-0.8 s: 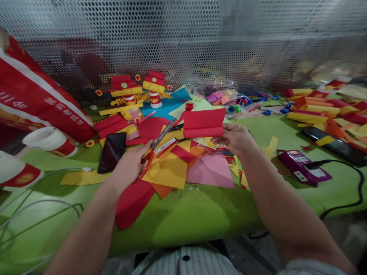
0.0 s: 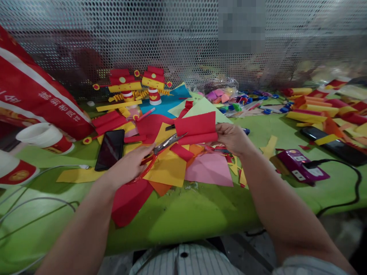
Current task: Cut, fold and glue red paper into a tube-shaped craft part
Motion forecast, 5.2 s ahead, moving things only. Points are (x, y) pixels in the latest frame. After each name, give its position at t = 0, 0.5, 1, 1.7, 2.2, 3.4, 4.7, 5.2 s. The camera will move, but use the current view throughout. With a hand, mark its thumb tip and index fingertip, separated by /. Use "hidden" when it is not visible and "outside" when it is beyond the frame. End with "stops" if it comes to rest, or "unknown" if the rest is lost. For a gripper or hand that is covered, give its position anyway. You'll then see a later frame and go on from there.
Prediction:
red-handled scissors: (157, 150) (143, 141) (145, 143) (146, 142) (153, 149) (160, 152) stops
red paper sheet: (197, 128) (183, 142) (177, 155) (183, 148) (199, 129) (193, 138) (194, 138) (192, 135)
left hand: (148, 162)/(157, 147) (160, 151)/(148, 137) (161, 151)/(151, 141) (158, 150)/(154, 140) (152, 159)/(157, 147) (148, 163)/(158, 150) (146, 163)/(157, 152) (145, 162)/(158, 148)
right hand: (206, 140)/(207, 134) (193, 154)/(192, 145) (189, 159)/(183, 149) (191, 141)/(193, 144) (209, 125)/(211, 129) (204, 132)/(210, 140) (203, 131)/(205, 136) (203, 135)/(201, 134)

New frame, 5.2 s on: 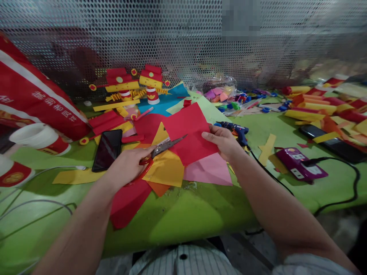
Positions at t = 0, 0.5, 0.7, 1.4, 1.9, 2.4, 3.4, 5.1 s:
red-handled scissors: (158, 150) (158, 153) (159, 153) (161, 154) (161, 154) (162, 154) (162, 158) (161, 153)
red paper sheet: (190, 134) (189, 136) (187, 138) (183, 142) (183, 142) (182, 143) (178, 148) (183, 159)
left hand: (143, 162)/(156, 148) (146, 163)/(157, 150) (147, 164)/(157, 150) (146, 164)/(158, 149) (145, 164)/(160, 150) (147, 165)/(162, 153) (146, 167)/(152, 169) (150, 162)/(162, 150)
right hand: (201, 134)/(199, 133) (198, 137)/(200, 140) (196, 139)/(198, 142) (193, 142)/(194, 145) (193, 142)/(194, 144) (192, 143)/(201, 150) (187, 149)/(187, 152) (187, 148)/(191, 151)

